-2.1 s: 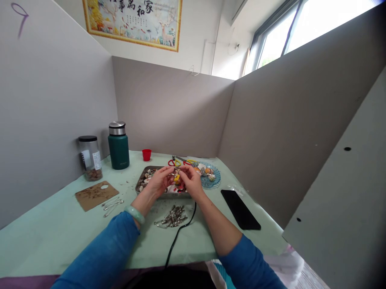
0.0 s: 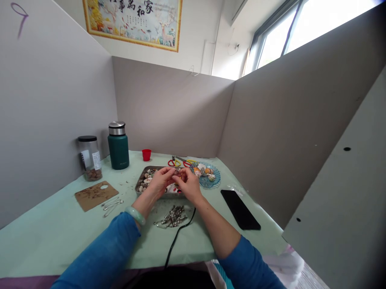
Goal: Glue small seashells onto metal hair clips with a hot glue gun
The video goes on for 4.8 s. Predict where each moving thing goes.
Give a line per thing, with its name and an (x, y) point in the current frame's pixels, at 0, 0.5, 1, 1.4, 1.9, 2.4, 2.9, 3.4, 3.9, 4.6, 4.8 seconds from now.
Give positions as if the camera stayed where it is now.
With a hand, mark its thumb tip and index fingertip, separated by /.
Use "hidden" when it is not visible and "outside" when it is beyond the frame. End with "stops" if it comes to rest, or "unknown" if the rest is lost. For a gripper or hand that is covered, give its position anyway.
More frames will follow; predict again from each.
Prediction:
right hand: (175, 176)/(179, 176) (179, 173)/(180, 170) (181, 172)/(181, 168) (180, 171)/(181, 169) (179, 172)/(180, 170) (177, 175)/(178, 172) (176, 176)/(179, 173) (176, 176)/(178, 173) (179, 172)/(177, 168) (177, 174)/(177, 170) (176, 174)/(176, 171)

